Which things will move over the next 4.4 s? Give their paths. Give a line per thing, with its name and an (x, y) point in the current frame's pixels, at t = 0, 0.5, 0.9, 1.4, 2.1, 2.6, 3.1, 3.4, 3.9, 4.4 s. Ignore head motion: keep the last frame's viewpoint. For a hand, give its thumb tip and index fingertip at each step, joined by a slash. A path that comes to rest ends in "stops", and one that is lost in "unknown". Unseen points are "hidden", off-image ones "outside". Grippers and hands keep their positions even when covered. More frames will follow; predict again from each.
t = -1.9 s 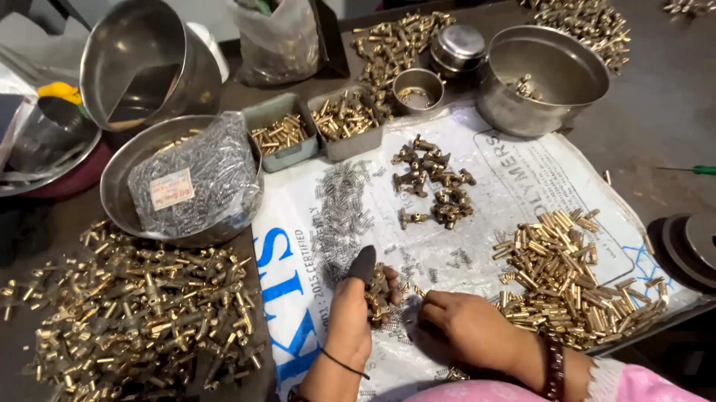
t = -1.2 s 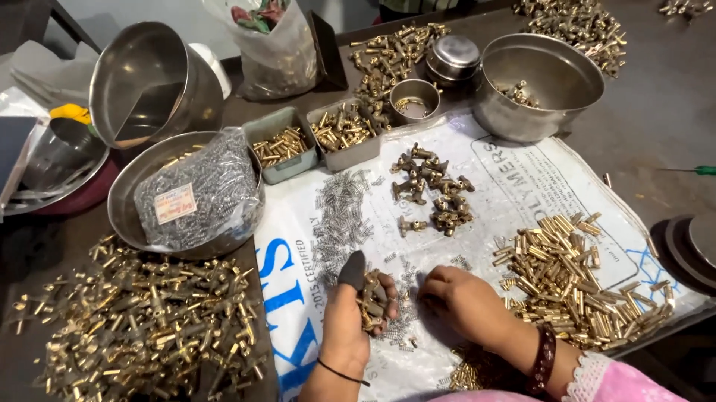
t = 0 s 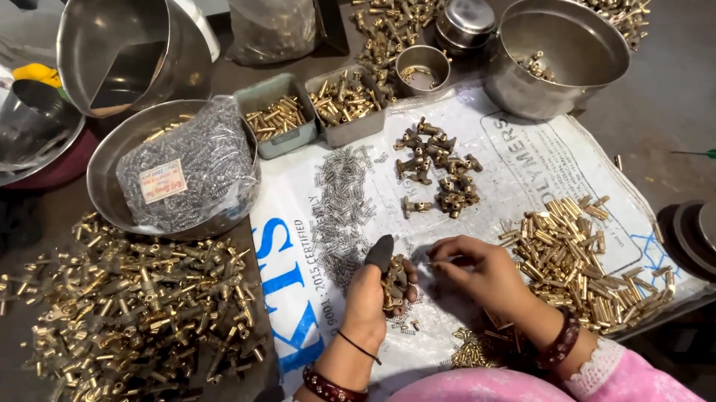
handful of brass fittings: (395, 284) (417, 302) (415, 312) (411, 313) (413, 265) (423, 285) (427, 281) (430, 291) (438, 301) (414, 300)
left hand: (383, 242)/(407, 271) (410, 255)/(429, 291) (420, 270)/(430, 285) (429, 281)/(436, 295) (421, 275)/(423, 259) (444, 298)/(443, 275) (440, 286)/(449, 279) (448, 299)/(447, 292) (454, 312)/(462, 294) (405, 259)/(431, 283)
right hand: (441, 267)/(440, 259) (449, 293)/(443, 282) (447, 302)/(446, 288) (482, 204)/(483, 193) (451, 256)/(450, 243) (461, 285)/(460, 276) (526, 213)/(530, 204) (473, 262)/(461, 254) (466, 288)/(461, 284) (485, 320)/(478, 309)

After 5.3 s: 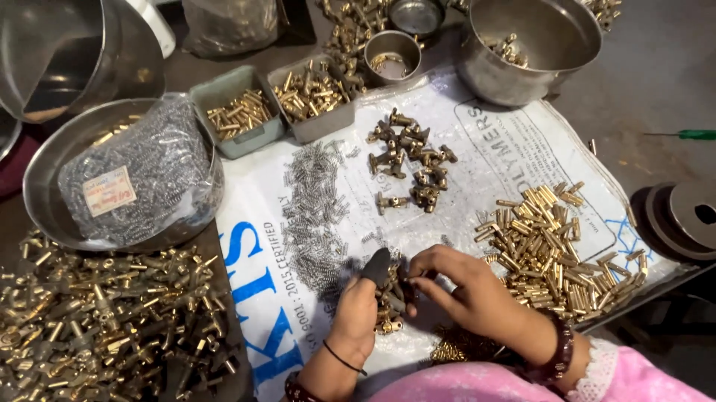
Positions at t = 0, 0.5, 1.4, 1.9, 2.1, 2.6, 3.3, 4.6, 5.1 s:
handful of brass fittings: (390, 296) (398, 314) (380, 278) (379, 264) (384, 273) (395, 277) (406, 268) (408, 298) (370, 264)
left hand: (377, 264)/(404, 276) (396, 277)/(423, 279) (393, 283)/(386, 257) (387, 277)/(391, 257) (401, 284)/(399, 262) (414, 289)/(417, 271) (417, 283)/(421, 270) (421, 262)/(436, 262) (351, 223)/(378, 235)
right hand: (420, 286)/(417, 276) (426, 288)/(426, 278) (404, 249)/(415, 250) (415, 211)/(406, 201) (409, 250)/(399, 237) (462, 225)/(455, 215) (461, 250)/(446, 240) (442, 278)/(437, 259) (421, 292)/(415, 278)

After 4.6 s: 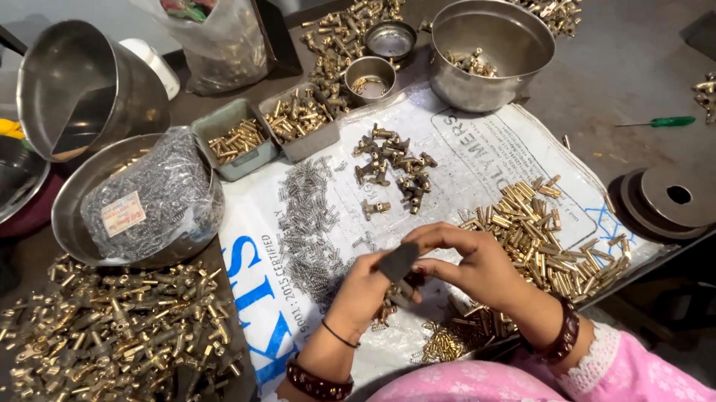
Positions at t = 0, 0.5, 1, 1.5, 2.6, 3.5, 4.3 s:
handful of brass fittings: (395, 295) (360, 267) (366, 273) (384, 286) (400, 302) (364, 271) (378, 276)
left hand: (404, 260)/(420, 259) (340, 230)/(366, 240) (347, 230)/(374, 248) (371, 241)/(389, 252) (399, 255)/(427, 254) (351, 227)/(370, 246) (374, 232)/(392, 249)
right hand: (420, 270)/(414, 254) (409, 289)/(403, 277) (396, 295)/(395, 281) (394, 262)/(394, 252) (411, 270)/(409, 266) (399, 235)/(390, 229) (395, 259)/(394, 247)

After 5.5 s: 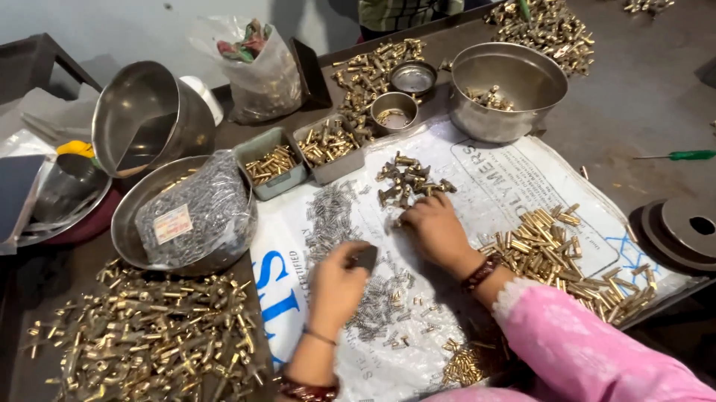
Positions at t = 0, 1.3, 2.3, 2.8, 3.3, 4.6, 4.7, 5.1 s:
handful of brass fittings: (356, 261) (427, 298) (434, 301) (416, 313) (404, 308) (412, 322) (411, 324) (405, 312)
left hand: (359, 267)/(364, 245) (440, 316)/(438, 290) (437, 319)/(445, 298) (421, 297)/(434, 305) (401, 282)/(418, 302) (403, 284)/(418, 314) (403, 285)/(418, 313) (393, 281)/(406, 306)
right hand: (412, 232)/(403, 223) (460, 311)/(460, 299) (463, 283)/(451, 280) (449, 295)/(442, 282) (439, 314)/(436, 300) (424, 315)/(424, 307) (422, 317)/(422, 310) (415, 308)/(414, 299)

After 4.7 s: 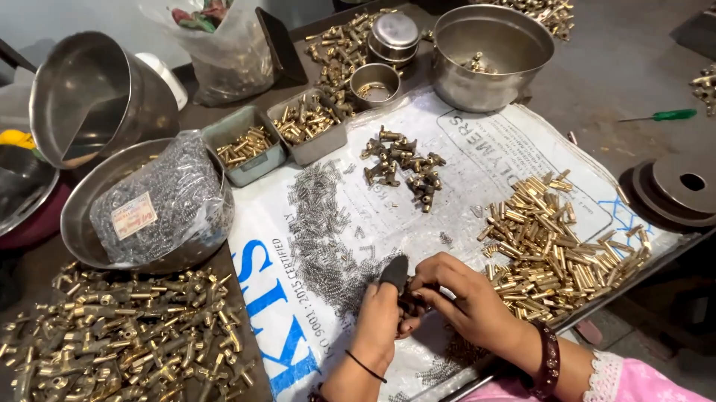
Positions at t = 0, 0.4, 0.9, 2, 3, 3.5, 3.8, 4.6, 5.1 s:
handful of brass fittings: (407, 304) (400, 293) (421, 288) (434, 306) (396, 288) (423, 262) (426, 258) (411, 283) (422, 290)
small pile of dark brass T-shaped fittings: (403, 165) (403, 165) (403, 165) (403, 165) (407, 223) (412, 232) stops
left hand: (396, 264)/(414, 291) (385, 260)/(401, 286) (405, 262)/(426, 275) (425, 278)/(444, 292) (389, 277)/(407, 284) (409, 269)/(423, 244) (428, 280)/(429, 240) (422, 293)/(423, 274) (436, 302)/(434, 272)
right hand: (419, 295)/(419, 288) (411, 286)/(410, 277) (431, 278)/(432, 262) (451, 300)/(456, 286) (408, 222)/(396, 202) (465, 278)/(452, 267) (456, 258)/(442, 235) (452, 249)/(449, 236) (442, 284)/(448, 278)

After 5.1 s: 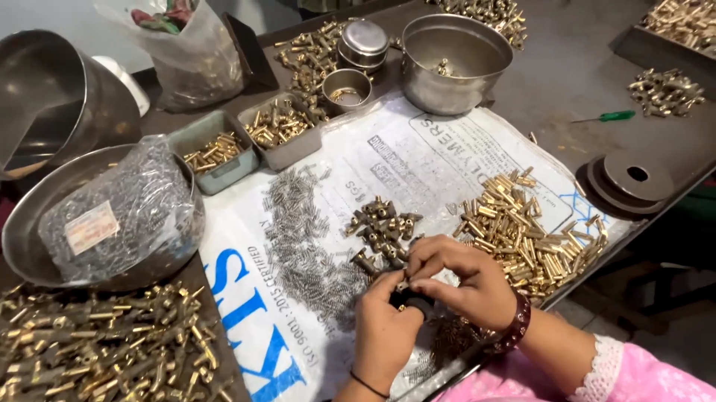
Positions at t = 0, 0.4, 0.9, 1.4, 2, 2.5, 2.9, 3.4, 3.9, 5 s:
handful of brass fittings: (401, 291) (395, 282) (405, 289) (415, 328) (394, 310) (392, 318) (401, 324) (398, 286) (362, 277) (394, 284)
left hand: (415, 303)/(412, 273) (411, 293)/(414, 270) (410, 308)/(412, 283) (423, 299)/(431, 306) (390, 279)/(413, 299) (373, 273)/(397, 293) (392, 285)/(412, 295) (408, 288)/(411, 274) (378, 286)/(379, 262) (406, 291)/(411, 275)
right hand: (420, 283)/(425, 277) (468, 205)/(471, 202) (434, 272)/(421, 266) (437, 304)/(427, 292) (470, 212)/(463, 207) (411, 297)/(405, 286) (412, 305)/(416, 293) (429, 247)/(427, 232) (407, 306)/(402, 298) (471, 226)/(468, 216)

